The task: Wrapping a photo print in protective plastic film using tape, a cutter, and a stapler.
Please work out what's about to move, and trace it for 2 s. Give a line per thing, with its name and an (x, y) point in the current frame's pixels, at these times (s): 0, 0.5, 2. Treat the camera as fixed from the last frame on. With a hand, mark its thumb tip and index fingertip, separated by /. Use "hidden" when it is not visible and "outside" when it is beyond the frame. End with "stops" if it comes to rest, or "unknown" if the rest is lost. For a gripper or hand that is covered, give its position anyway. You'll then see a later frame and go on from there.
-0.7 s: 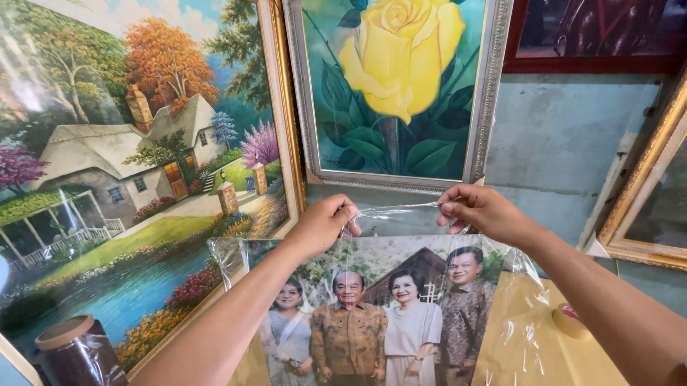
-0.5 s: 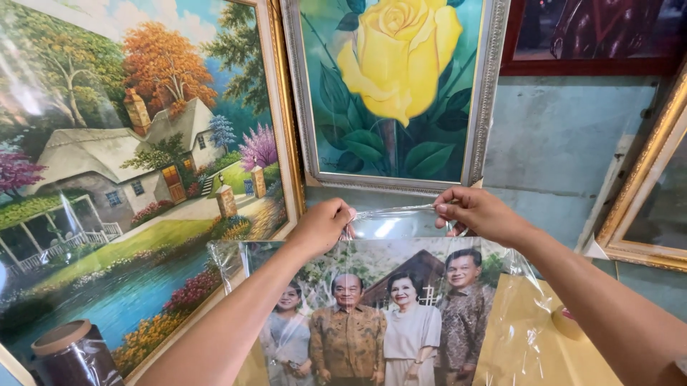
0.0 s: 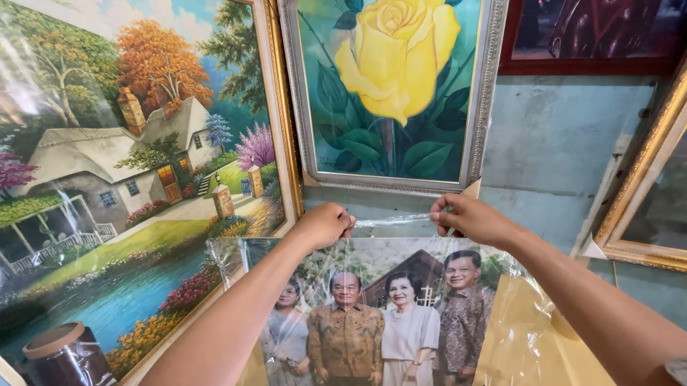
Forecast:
left hand: (348, 219)/(352, 235) (354, 214)/(351, 218) (361, 235)/(350, 244)
right hand: (435, 216)/(432, 216) (440, 217)/(436, 216) (459, 249)/(459, 240)

